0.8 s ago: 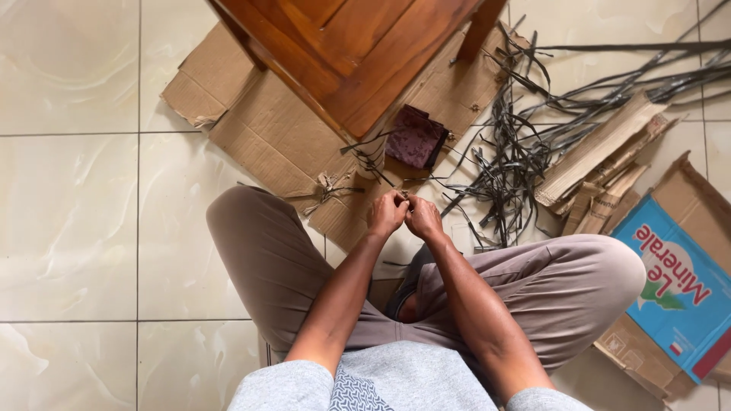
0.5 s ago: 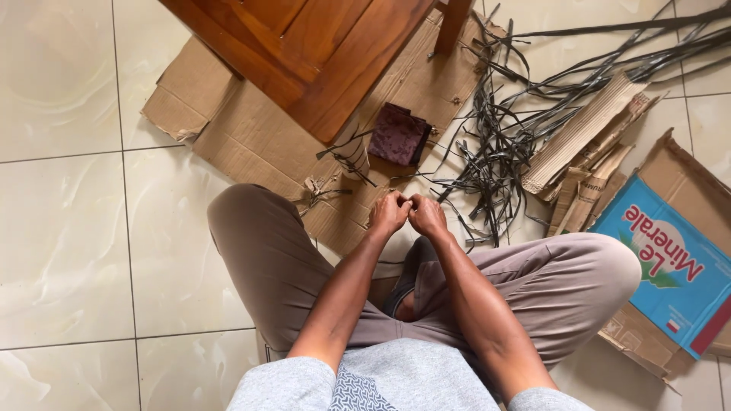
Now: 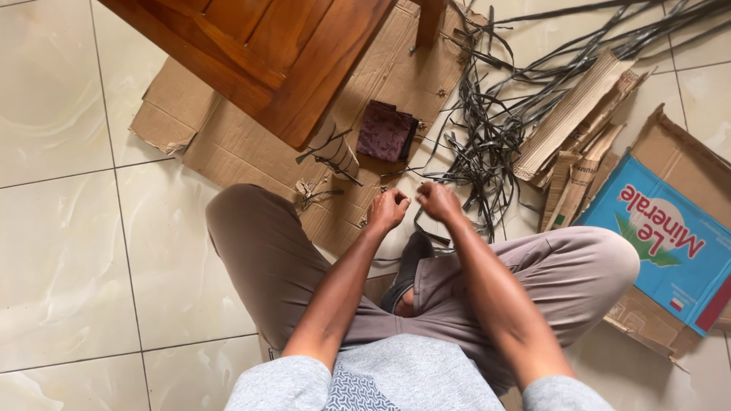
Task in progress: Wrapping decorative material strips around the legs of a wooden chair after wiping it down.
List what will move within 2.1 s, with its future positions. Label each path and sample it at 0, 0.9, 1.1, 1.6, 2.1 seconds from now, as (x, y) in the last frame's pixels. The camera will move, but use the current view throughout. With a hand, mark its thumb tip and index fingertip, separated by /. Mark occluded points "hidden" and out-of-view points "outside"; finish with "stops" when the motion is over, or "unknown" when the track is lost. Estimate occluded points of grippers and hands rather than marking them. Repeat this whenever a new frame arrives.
thin black plastic strip: (416, 212) (426, 183) (418, 180) (414, 171) (425, 163)
left hand: (410, 200)/(404, 201) (410, 197)/(410, 177) (410, 189)/(416, 170) (408, 170)/(407, 169) (391, 161)/(387, 164)
right hand: (416, 196)/(419, 193) (437, 186)/(438, 188) (418, 190)/(422, 191) (421, 171)/(417, 169) (457, 144)/(457, 144)

